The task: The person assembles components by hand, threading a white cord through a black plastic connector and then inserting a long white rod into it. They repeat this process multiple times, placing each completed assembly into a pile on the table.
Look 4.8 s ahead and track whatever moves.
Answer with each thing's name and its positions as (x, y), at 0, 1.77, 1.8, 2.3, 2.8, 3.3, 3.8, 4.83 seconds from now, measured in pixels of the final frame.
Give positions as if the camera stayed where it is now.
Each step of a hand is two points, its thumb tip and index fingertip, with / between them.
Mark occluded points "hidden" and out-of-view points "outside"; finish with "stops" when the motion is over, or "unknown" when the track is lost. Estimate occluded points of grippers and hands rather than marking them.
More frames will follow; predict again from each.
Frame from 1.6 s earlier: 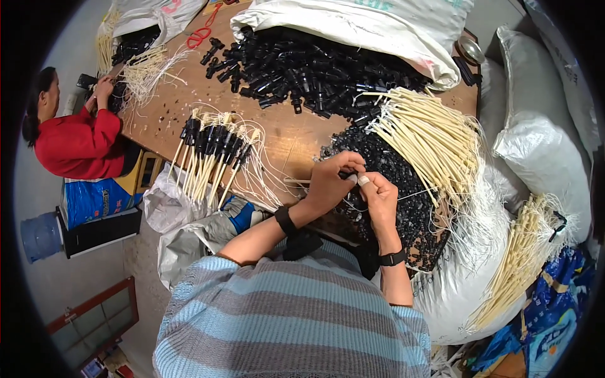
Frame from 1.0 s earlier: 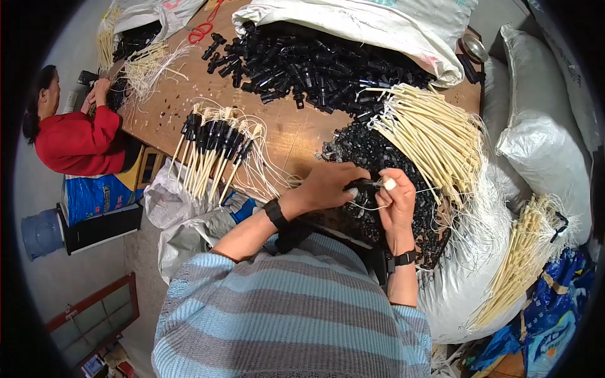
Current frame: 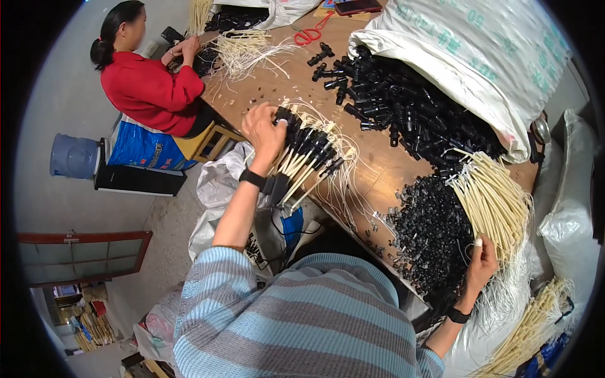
black plastic connector: hidden (414, 227) (416, 231) (401, 199) (403, 209) (400, 212) (402, 227) (406, 211)
cream rod with white cord: hidden (423, 236) (422, 237) (421, 195) (418, 211) (406, 217) (384, 218) (367, 198)
left hand: (281, 123)/(277, 112) (409, 218)/(419, 217) (409, 218)/(418, 216) (400, 211)/(406, 204) (390, 210)/(407, 203) (398, 219)/(412, 211) (386, 188)/(396, 186) (407, 217)/(418, 203)
right hand: (478, 241)/(480, 233) (423, 233)/(425, 233) (424, 231)/(427, 233) (407, 228)/(412, 220) (416, 221)/(418, 216) (408, 224)/(411, 218) (415, 227)/(413, 225) (415, 218)/(414, 219)

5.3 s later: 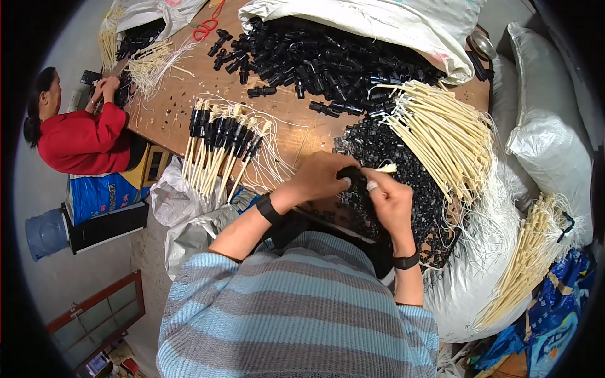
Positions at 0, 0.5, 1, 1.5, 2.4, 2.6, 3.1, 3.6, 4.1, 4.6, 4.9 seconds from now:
black plastic connector: (349, 174) (324, 162) hidden hidden hidden hidden hidden hidden hidden hidden hidden
cream rod with white cord: (381, 170) (352, 155) hidden hidden hidden hidden hidden hidden hidden hidden hidden
black plastic connector: (324, 110) (324, 110) (324, 110) (323, 122) (333, 160) (340, 166) (342, 171) (353, 184) (319, 142) (344, 164) (344, 169)
cream rod with white cord: hidden hidden hidden (406, 148) (353, 169) (355, 173) (354, 174) (366, 183) (334, 132) (365, 154) (361, 166)
left hand: (344, 182)/(358, 166) (314, 167)/(320, 155) (289, 131)/(290, 115) (317, 129)/(315, 122) (325, 157)/(339, 152) (328, 160)/(344, 159) (329, 171)/(344, 165) (342, 184)/(364, 176) (323, 148)/(327, 144) (340, 172)/(347, 161) (332, 175)/(348, 160)
right hand: (374, 183)/(367, 172) (346, 169)/(350, 156) (394, 161)/(398, 156) (423, 172)/(425, 167) (370, 183)/(369, 171) (362, 180)/(363, 170) (359, 178)/(366, 165) (372, 182)/(368, 146) (376, 183)/(376, 176) (359, 183)/(358, 177) (365, 179)/(363, 173)

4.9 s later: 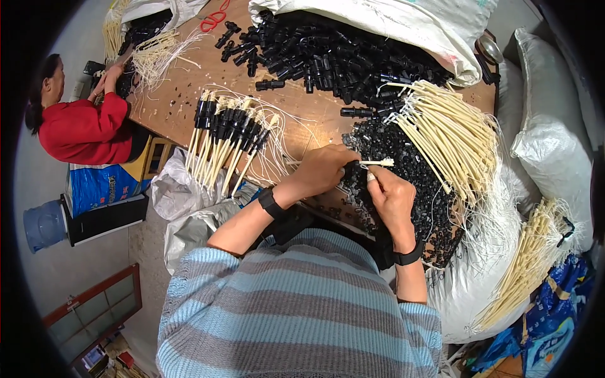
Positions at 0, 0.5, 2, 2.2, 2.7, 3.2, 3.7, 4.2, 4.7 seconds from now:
black plastic connector: (352, 165) (352, 175) (359, 182) (363, 179) (364, 172) (365, 165) (358, 169) (353, 163) (362, 173)
cream rod with white cord: (369, 163) (295, 167) (334, 179) (337, 174) (317, 164) (403, 186) (397, 185) (386, 180) (374, 175)
left hand: (339, 171)/(356, 156) (346, 185)/(364, 173) (314, 137)/(323, 128) (330, 138)/(341, 129) (369, 177)/(384, 173) (354, 174)/(367, 163) (352, 174)/(362, 164) (356, 170)/(365, 155) (348, 180)/(357, 167)

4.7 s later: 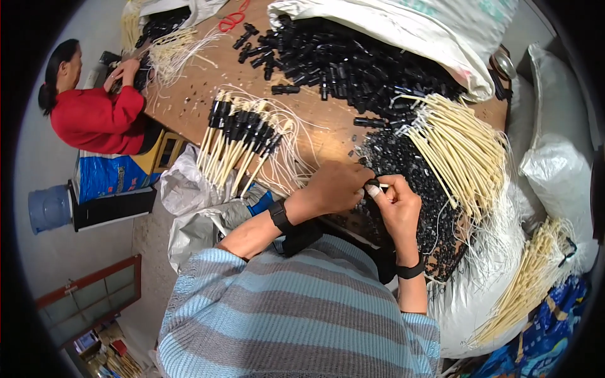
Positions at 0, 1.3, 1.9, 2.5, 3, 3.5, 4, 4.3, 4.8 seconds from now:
black plastic connector: (370, 123) (365, 133) (357, 164) (376, 185) (368, 164) (363, 175) (372, 182) (374, 185) (377, 190)
cream rod with white cord: hidden (422, 160) (375, 185) (394, 186) (387, 156) (379, 174) (306, 173) (310, 169) (346, 180)
left hand: (357, 190)/(367, 177) (356, 136)/(358, 131) (359, 160)/(361, 151) (366, 184)/(388, 173) (370, 175)/(376, 166) (350, 176)/(368, 166) (358, 190)/(371, 185) (365, 185)/(373, 183) (327, 137)/(336, 130)
right hand: (371, 190)/(377, 181) (435, 184)/(438, 182) (389, 199)/(389, 182) (396, 198)/(410, 159) (369, 196)/(376, 183) (383, 188)/(383, 182) (375, 194)/(375, 186) (377, 190)/(377, 185) (389, 189)/(386, 190)

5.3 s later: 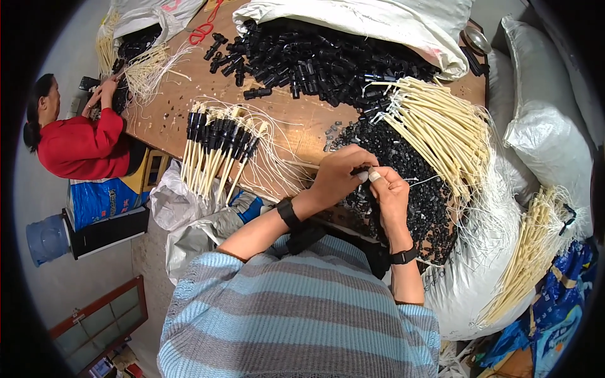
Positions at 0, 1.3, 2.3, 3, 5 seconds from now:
cream rod with white cord: (308, 166) (284, 182) hidden hidden hidden
black plastic connector: hidden hidden (327, 122) (324, 136) (342, 171)
cream rod with white cord: hidden hidden (419, 152) (365, 175) (357, 166)
left hand: (366, 174)/(373, 160) (339, 186)/(356, 169) (318, 119)/(330, 110) (318, 143)/(334, 128) (329, 175)/(345, 160)
right hand: (369, 173)/(366, 173) (363, 182)/(372, 168) (437, 173)/(442, 164) (390, 182)/(399, 178) (365, 181)/(364, 173)

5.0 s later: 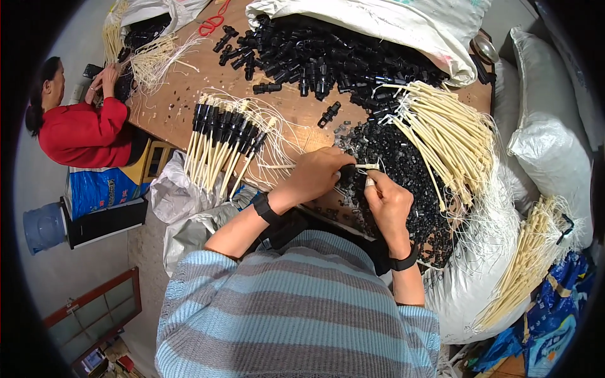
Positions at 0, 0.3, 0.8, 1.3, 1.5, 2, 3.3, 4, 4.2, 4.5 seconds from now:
black plastic connector: (348, 170) (356, 175) (348, 191) (356, 185) (352, 174) (355, 174) (357, 176) hidden hidden hidden
cream rod with white cord: (364, 166) (289, 166) (311, 174) (331, 181) (348, 181) (395, 179) (375, 185) hidden hidden hidden
black plastic connector: (329, 114) (329, 114) (329, 114) (329, 114) (329, 114) (329, 114) (329, 114) (329, 114) (336, 108) (340, 130)
cream rod with white cord: hidden hidden hidden hidden hidden hidden hidden hidden (415, 149) (398, 148)
left hand: (335, 174)/(351, 159) (343, 180)/(361, 169) (343, 181)/(349, 176) (323, 145)/(330, 139) (347, 171)/(355, 166) (355, 175)/(363, 169) (345, 180)/(359, 166) (282, 144)/(280, 122) (332, 126)/(335, 112) (334, 133)/(334, 126)
right hand: (371, 181)/(370, 173) (364, 185)/(363, 177) (355, 186)/(356, 182) (369, 182)/(368, 182) (363, 178)/(363, 180) (366, 175)/(368, 175) (371, 184)/(371, 173) (364, 182)/(370, 166) (427, 170)/(431, 169) (410, 173)/(413, 166)

